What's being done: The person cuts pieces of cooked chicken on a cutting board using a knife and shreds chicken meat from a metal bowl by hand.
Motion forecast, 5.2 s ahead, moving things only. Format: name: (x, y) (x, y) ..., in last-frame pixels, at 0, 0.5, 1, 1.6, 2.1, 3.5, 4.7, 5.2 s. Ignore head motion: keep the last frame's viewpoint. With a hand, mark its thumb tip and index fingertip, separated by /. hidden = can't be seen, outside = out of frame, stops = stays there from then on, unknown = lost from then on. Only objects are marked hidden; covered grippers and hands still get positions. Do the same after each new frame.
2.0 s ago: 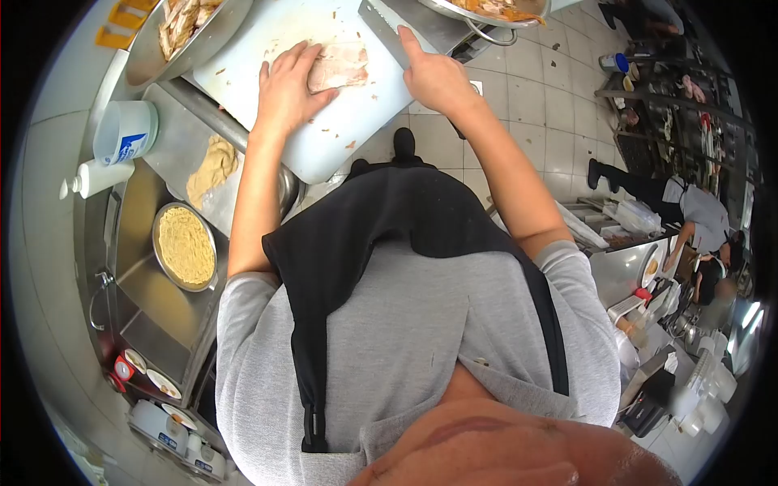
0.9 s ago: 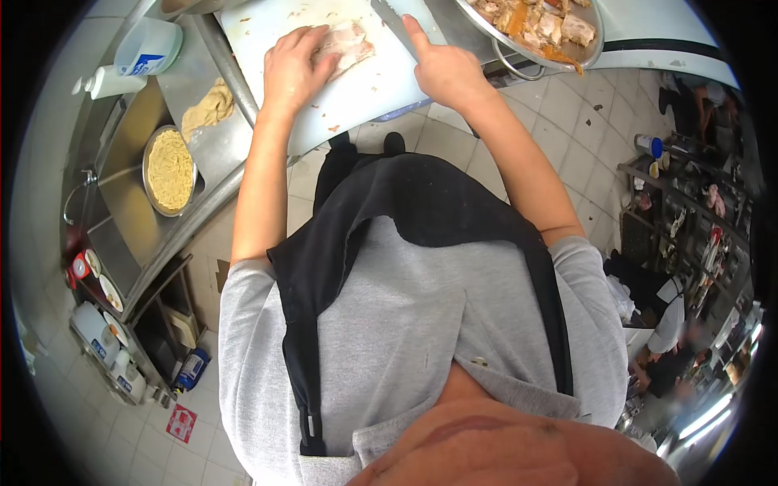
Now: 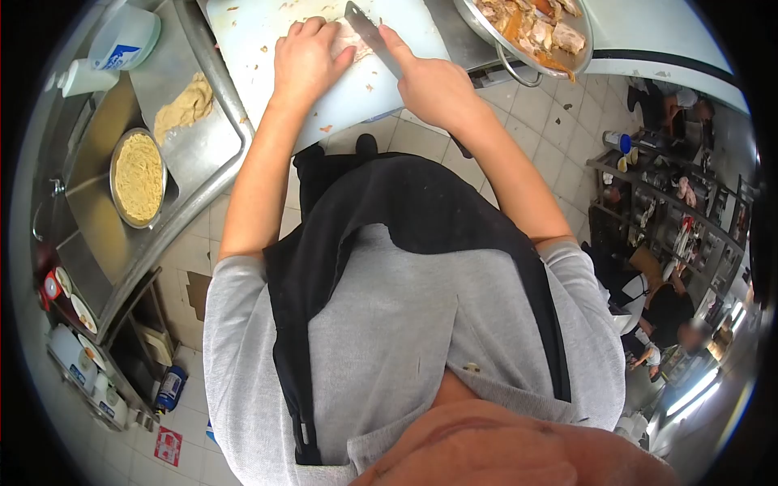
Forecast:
cleaver with black handle: (384, 51) (384, 42) (369, 48) (366, 47) (371, 31) (348, 45) (349, 59) (349, 51)
large pale slab of cooked chicken: (344, 40) (346, 42) (343, 42) (341, 46) (333, 48) (330, 53) (326, 56) (322, 56)
left hand: (348, 49)/(337, 27) (348, 50)/(336, 28) (348, 48)/(335, 27) (337, 44)/(328, 26) (330, 40)/(319, 24) (322, 47)/(314, 33) (317, 67)/(306, 48) (315, 67)/(302, 49)
right hand: (410, 80)/(383, 32) (407, 65)/(387, 20) (400, 82)/(370, 34) (393, 72)/(365, 25) (399, 50)/(379, 7) (375, 67)/(349, 25) (378, 86)/(349, 42) (384, 76)/(351, 36)

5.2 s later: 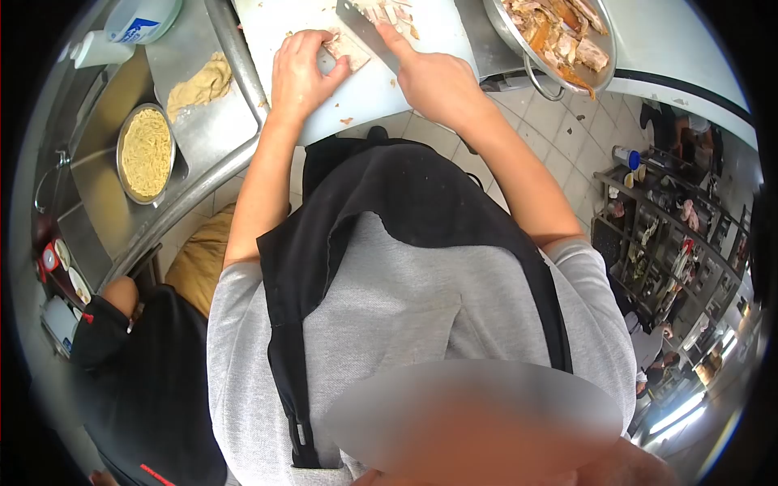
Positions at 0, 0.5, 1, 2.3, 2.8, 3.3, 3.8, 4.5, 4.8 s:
cleaver with black handle: (379, 46) (363, 49) (376, 63) (355, 50) (365, 61) (354, 39) (366, 64) (356, 44) (357, 60)
large pale slab of cooked chicken: (350, 47) (348, 47) (351, 48) (354, 36) (357, 36) (359, 33) (364, 36) (366, 27) (369, 31)
right hand: (412, 75)/(383, 31) (390, 80)/(364, 37) (407, 92)/(379, 45) (383, 83)/(355, 40) (401, 93)/(373, 45) (380, 66)/(354, 24) (400, 97)/(372, 49) (381, 71)/(359, 26) (387, 89)/(361, 43)

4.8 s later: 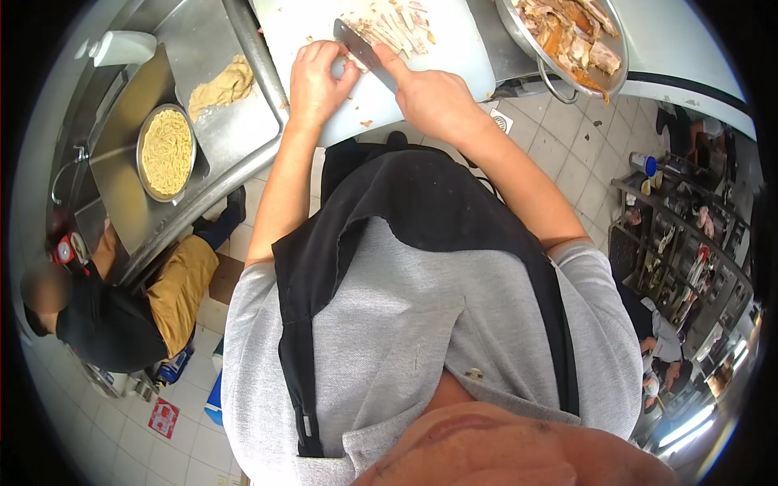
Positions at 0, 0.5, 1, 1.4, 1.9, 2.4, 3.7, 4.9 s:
cleaver with black handle: (376, 64) (376, 60) (432, 27) (463, 38) (461, 35) (462, 35) (467, 32) (462, 37)
large pale slab of cooked chicken: (387, 36) (396, 32) (400, 35) (413, 32) (410, 17) outside hidden hidden
left hand: (349, 63)/(344, 52) (350, 63)/(350, 52) (365, 52)/(389, 17) (393, 37)/(430, 12) (403, 26)/(404, 5) outside (446, 53)/(442, 41) (398, 58)/(407, 40)
right hand: (405, 93)/(380, 48) (399, 82)/(379, 37) (457, 64)/(439, 19) (469, 54)/(480, 21) stops

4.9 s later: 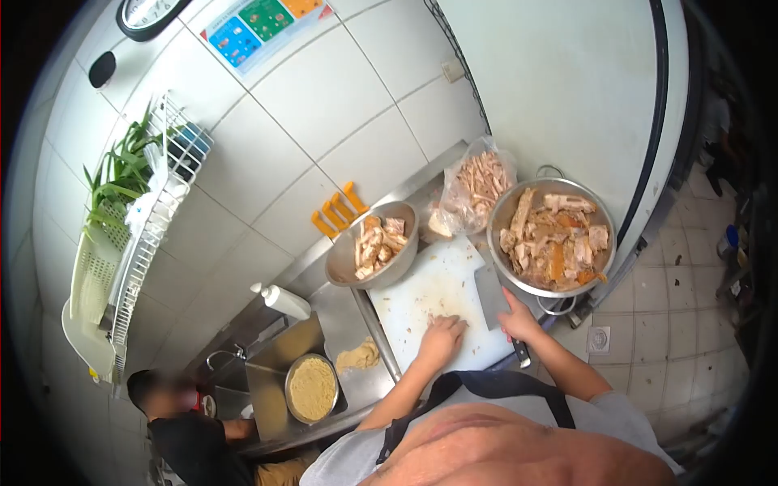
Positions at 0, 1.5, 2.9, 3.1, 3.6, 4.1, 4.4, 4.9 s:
cleaver with black handle: (494, 305) (500, 307) (501, 306) (499, 304) (496, 302) (495, 306) (485, 312) (481, 316)
browned piece of cooked chicken: hidden hidden hidden (531, 212) (476, 239) (450, 314) (460, 311) (465, 316)
left hand: (459, 335)/(462, 321) (553, 235)/(547, 222) (551, 220)/(548, 215) (542, 204)/(542, 205) (466, 254)/(467, 241) (445, 328)/(438, 315) (446, 313)/(446, 302) (459, 313)/(456, 302)
right hand: (500, 317)/(503, 288) (505, 315)/(509, 292) (506, 313)/(509, 291) (505, 314)/(509, 291) (498, 312)/(506, 289) (498, 315)/(504, 288) (502, 323)/(486, 298) (499, 330)/(478, 303)

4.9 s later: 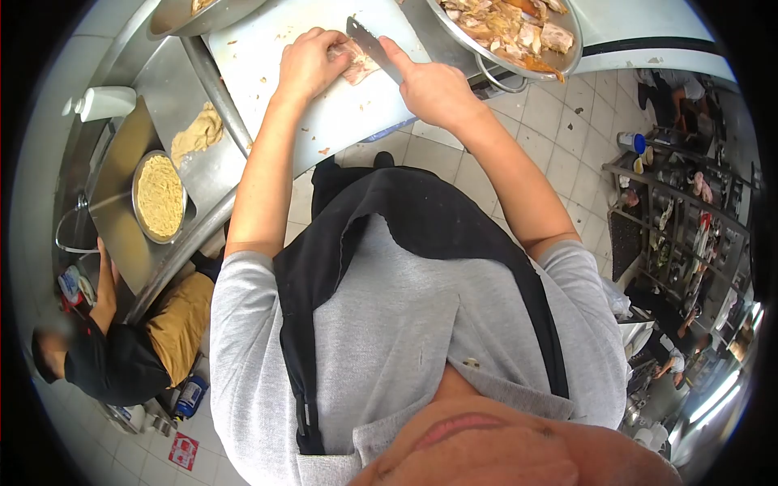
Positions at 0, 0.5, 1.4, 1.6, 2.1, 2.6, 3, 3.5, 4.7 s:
cleaver with black handle: (384, 60) (392, 49) (382, 55) (372, 65) (374, 57) (356, 69) (365, 68) (350, 69) (388, 46)
left hand: (345, 54)/(341, 40) (348, 56)/(341, 39) (339, 59)/(328, 46) (338, 61)/(329, 47) (336, 68)/(326, 55) (338, 70)/(328, 58) (333, 70)/(323, 57) (332, 70)/(325, 58) (334, 76)/(335, 51)
right hand: (410, 85)/(383, 41) (410, 76)/(395, 30) (406, 83)/(381, 36) (400, 93)/(369, 49) (399, 84)/(376, 38) (385, 97)/(352, 56) (394, 98)/(366, 52) (381, 100)/(352, 59) (401, 72)/(404, 25)

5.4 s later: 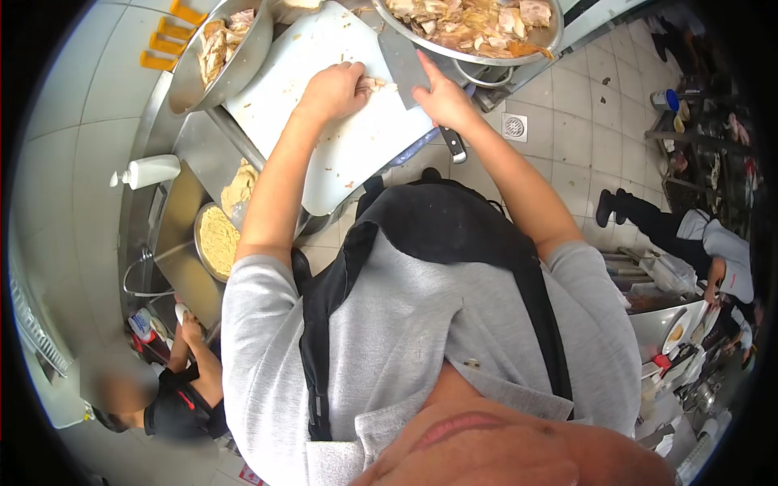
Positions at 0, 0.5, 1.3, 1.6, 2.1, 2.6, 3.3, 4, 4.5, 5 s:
cleaver with black handle: (407, 75) (405, 78) (412, 81) (416, 86) (425, 91) (407, 78) (388, 80) (362, 85) (390, 73) (404, 81)
browned piece of cooked chicken: (366, 85) (342, 46) hidden hidden hidden hidden hidden hidden hidden hidden
chunk of cooked chicken with skin edge: hidden hidden hidden hidden (509, 7) outside (343, 91) stops
left hand: (359, 94)/(359, 77) (347, 51)/(345, 51) (473, 15)/(466, 4) (502, 12)/(496, 4) (513, 20)/(505, 5) outside (351, 106)/(334, 89) (348, 104)/(334, 87) (332, 82)/(326, 68) (294, 40)/(283, 38)
right hand: (417, 91)/(423, 55) (417, 90)/(422, 52) (420, 93)/(423, 60) (418, 91)/(424, 60) (422, 92)/(426, 58) (415, 90)/(421, 55) (415, 100)/(393, 60) (399, 102)/(359, 76) (417, 98)/(393, 56) (429, 104)/(409, 62)

